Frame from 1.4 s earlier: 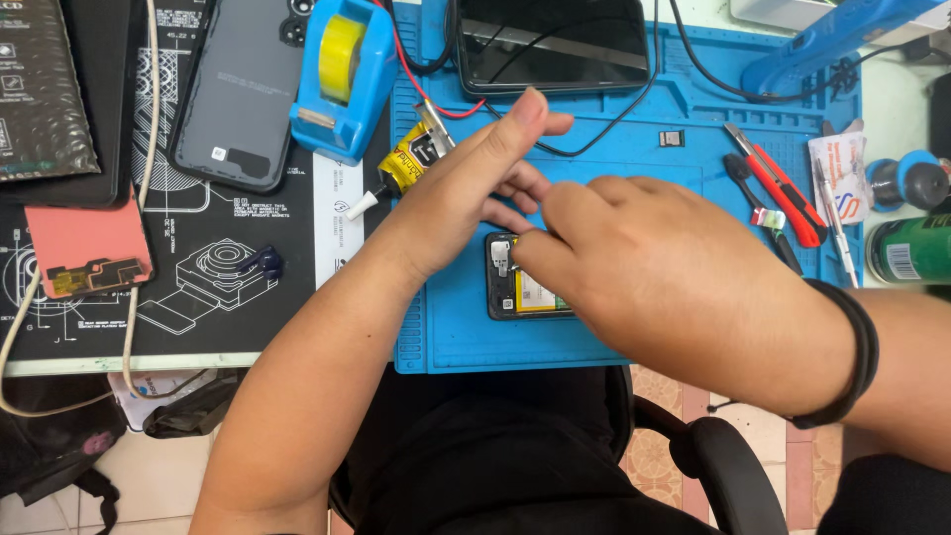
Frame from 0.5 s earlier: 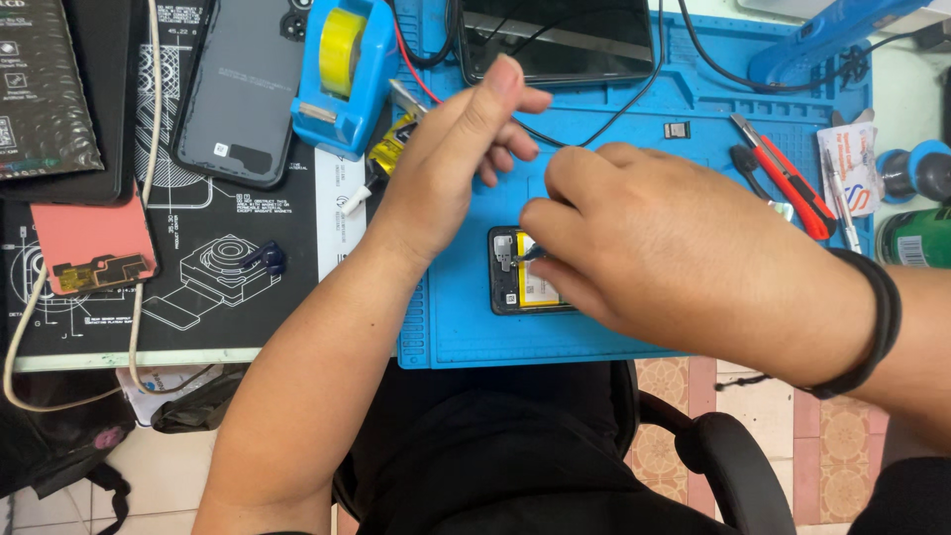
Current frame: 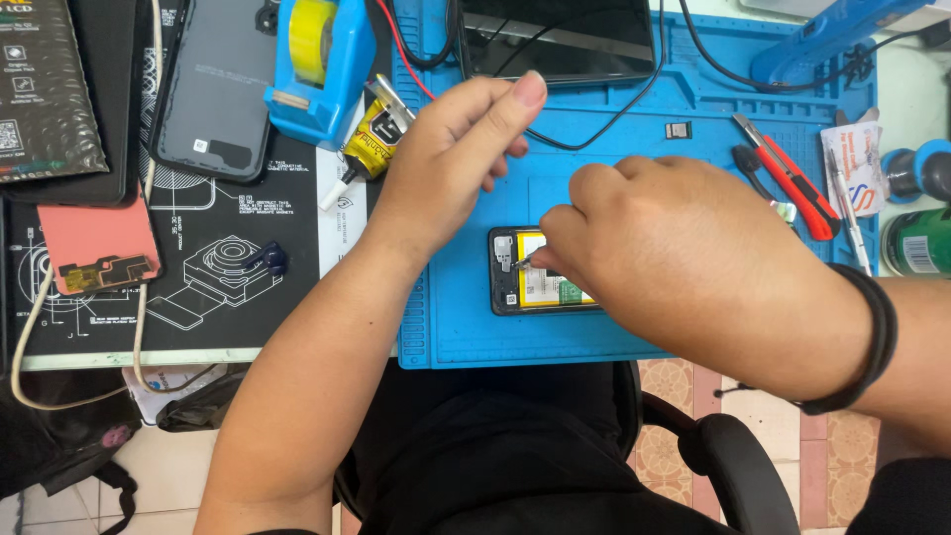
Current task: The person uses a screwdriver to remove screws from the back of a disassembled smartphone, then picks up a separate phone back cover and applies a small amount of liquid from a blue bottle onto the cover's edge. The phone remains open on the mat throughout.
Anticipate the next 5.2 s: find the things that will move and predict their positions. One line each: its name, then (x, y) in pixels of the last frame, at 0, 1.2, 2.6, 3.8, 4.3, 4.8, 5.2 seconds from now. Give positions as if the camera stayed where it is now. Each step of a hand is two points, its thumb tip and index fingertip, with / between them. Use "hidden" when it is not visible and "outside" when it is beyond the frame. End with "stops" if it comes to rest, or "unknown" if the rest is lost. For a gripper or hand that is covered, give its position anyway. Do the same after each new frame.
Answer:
silver precision screwdriver: (529, 262) (695, 206) (678, 99) (643, 140) (582, 174) (610, 153) (655, 154)
left hand: (528, 95)/(540, 120) (605, 237)/(609, 213) (617, 88)/(617, 83) (540, 51)/(554, 48) (533, 80)/(571, 108) (542, 128)/(550, 120) (549, 184)/(558, 155)
right hand: (578, 262)/(591, 242) (714, 187)/(718, 195) (700, 87)/(693, 109) (644, 140)/(664, 123) (582, 184)/(603, 163) (622, 144)/(642, 136) (678, 131)/(688, 155)

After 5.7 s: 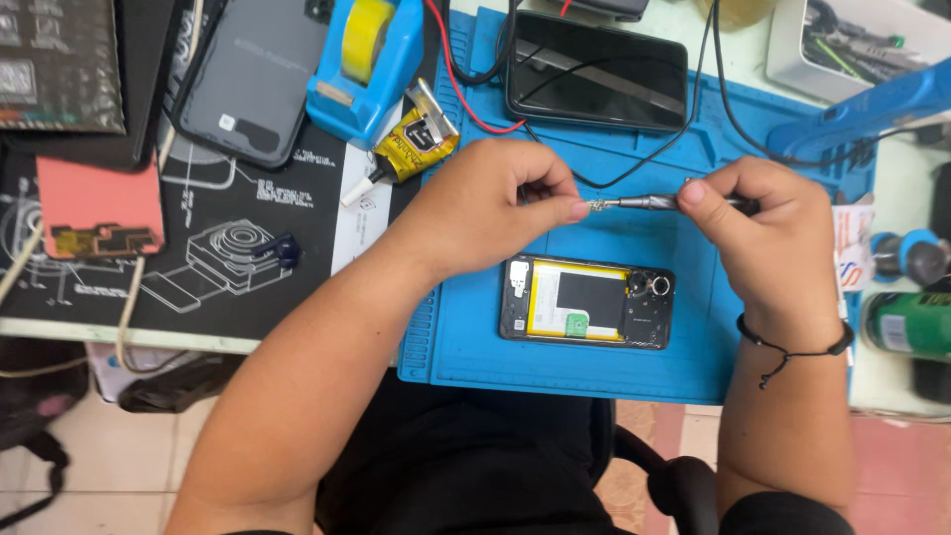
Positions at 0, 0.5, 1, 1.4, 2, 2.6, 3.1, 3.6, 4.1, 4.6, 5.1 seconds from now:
silver precision screwdriver: (666, 202) (668, 196) (667, 194) (662, 194) (652, 191) (630, 237) (589, 227) (573, 222) (643, 185) (642, 185) (653, 171)
left hand: (583, 214)/(572, 210) (583, 211)/(573, 201) (593, 206)/(594, 147) (593, 205)/(594, 145) (589, 204)/(592, 151) (522, 228)/(551, 183) (521, 229)/(548, 187) (524, 229)/(553, 185) (542, 223)/(548, 187) (566, 207)/(560, 194) (573, 182)/(569, 162)
right hand: (684, 191)/(693, 205) (687, 191)/(697, 193) (685, 187)/(694, 193) (678, 186)/(687, 191) (668, 196)/(675, 188) (633, 255)/(660, 235) (588, 245)/(616, 224) (582, 241)/(600, 218) (659, 174)/(666, 171) (660, 176)/(666, 180) (666, 168)/(685, 166)

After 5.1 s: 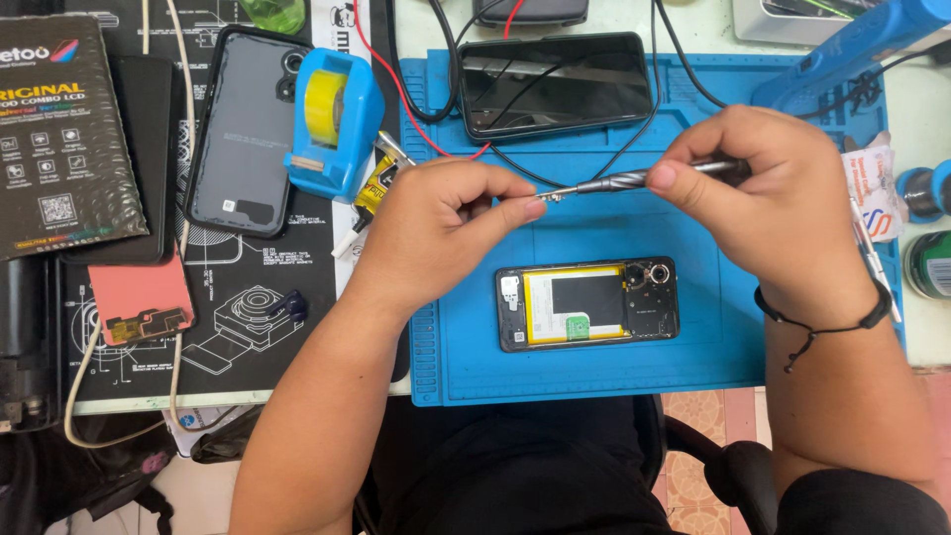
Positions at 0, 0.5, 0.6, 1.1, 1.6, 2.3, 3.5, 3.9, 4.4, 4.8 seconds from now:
silver precision screwdriver: (636, 180) (594, 244) (572, 254) (541, 254) (532, 254) (501, 272) (516, 275) (551, 252) (604, 190) (605, 188)
left hand: (539, 213)/(532, 190) (502, 239)/(513, 174) (491, 251)/(514, 184) (491, 265)/(519, 200) (488, 265)/(519, 199) (487, 263)/(519, 197) (500, 254)/(517, 196) (506, 238)/(514, 195) (529, 231)/(523, 210) (531, 218)/(520, 207)
right hand: (649, 174)/(673, 166) (610, 262)/(631, 228) (580, 272)/(604, 244) (552, 272)/(571, 243) (540, 274)/(556, 243) (515, 290)/(540, 260) (525, 289)/(538, 244) (562, 264)/(580, 236) (626, 186)/(633, 184) (625, 182)/(628, 180)

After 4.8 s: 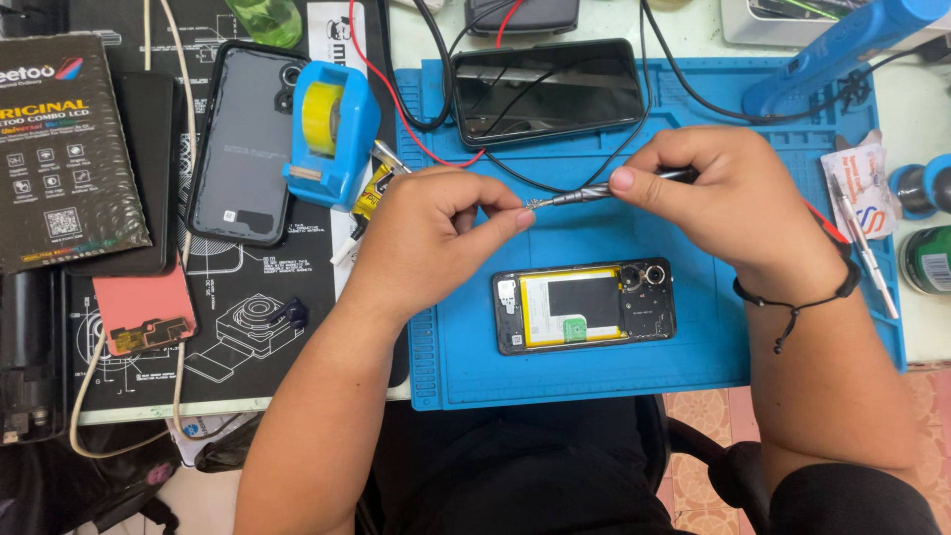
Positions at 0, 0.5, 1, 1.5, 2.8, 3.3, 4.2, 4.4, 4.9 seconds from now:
silver precision screwdriver: (600, 192) (600, 178) (600, 170) (603, 226) (568, 237) (569, 239) hidden hidden hidden
left hand: (526, 223)/(516, 212) (513, 191)/(514, 181) (510, 188)/(509, 180) (408, 127)/(500, 144) (450, 170)/(521, 191) (460, 176)/(522, 190) (450, 149)/(524, 200) (441, 163)/(528, 196) (449, 149)/(521, 193)
right hand: (620, 185)/(623, 183) (621, 168)/(624, 183) (617, 175)/(623, 162) (617, 227)/(639, 197) (573, 225)/(586, 220) (569, 230)/(588, 218) (516, 294)/(465, 254) (515, 288)/(473, 259) (543, 286)/(569, 276)

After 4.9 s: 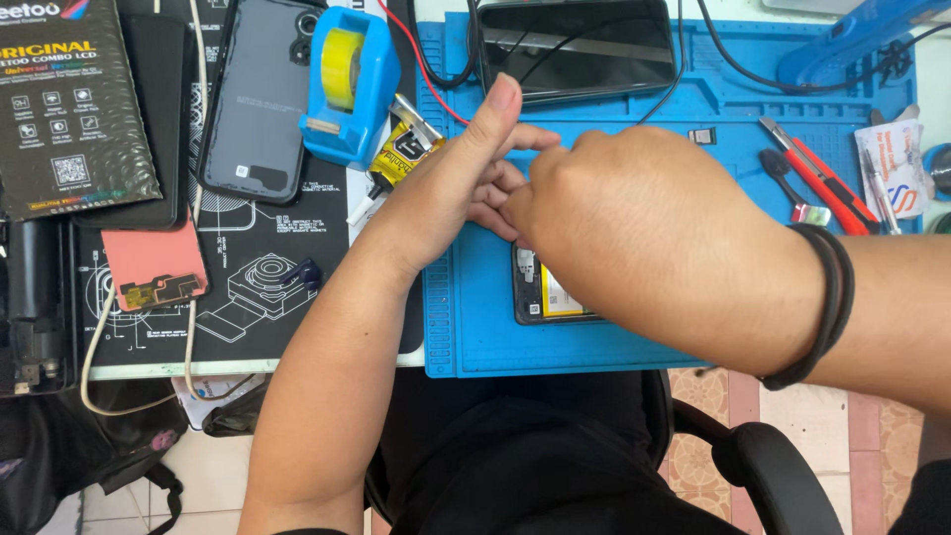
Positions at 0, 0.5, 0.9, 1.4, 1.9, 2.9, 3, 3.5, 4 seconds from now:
silver precision screwdriver: hidden (611, 154) (635, 141) (640, 149) (648, 144) (653, 141) (649, 143) (606, 296) (537, 306)
left hand: (499, 74)/(555, 143) (527, 137)/(542, 128) (562, 173)/(556, 145) (562, 155)/(558, 145) (546, 152)/(538, 156) (568, 171)/(561, 143) (564, 152)/(559, 103) (525, 113)/(573, 157) (522, 122)/(569, 163)
right hand: (578, 236)/(605, 227) (622, 148)/(647, 134) (652, 122)/(653, 140) (659, 124)/(659, 160) (669, 120)/(665, 153) (663, 143)/(671, 129) (670, 141)/(672, 135) (648, 321)/(645, 301) (583, 330)/(594, 318)

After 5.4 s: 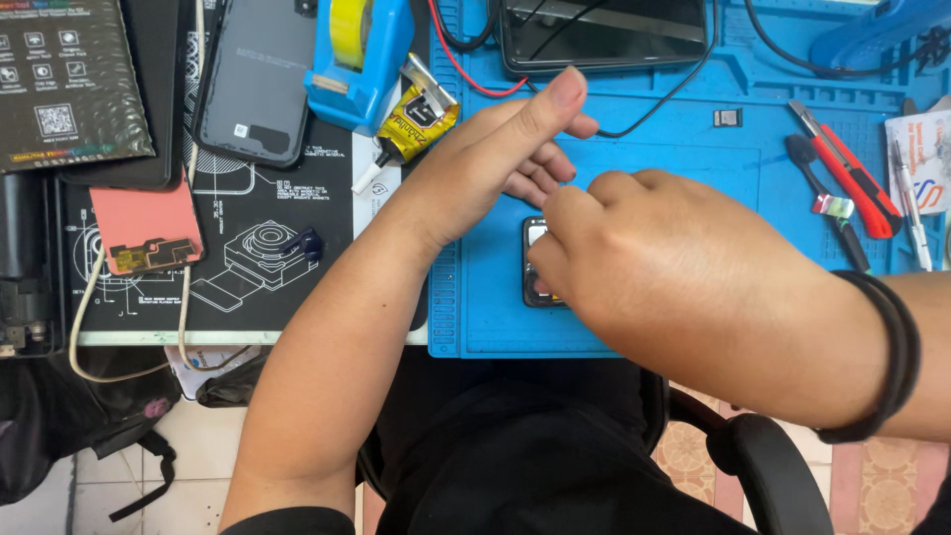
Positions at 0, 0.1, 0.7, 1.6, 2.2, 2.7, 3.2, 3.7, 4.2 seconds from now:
silver precision screwdriver: hidden hidden (619, 189) (665, 147) (671, 123) (728, 138) (577, 234) (534, 238) (521, 241)
left hand: (554, 87)/(588, 134) (558, 83)/(589, 132) (564, 109)/(584, 118) (595, 160)/(590, 147) (590, 100)/(591, 100) outside/(581, 20) (507, 36)/(588, 102) (501, 48)/(585, 104) (496, 52)/(581, 111)
right hand: (575, 283)/(595, 263) (584, 287)/(591, 266) (636, 196)/(667, 173) (686, 123)/(689, 160) (707, 100)/(694, 145) (743, 146)/(760, 117) (611, 249)/(623, 228) (584, 262)/(594, 245) (567, 255)/(543, 210)

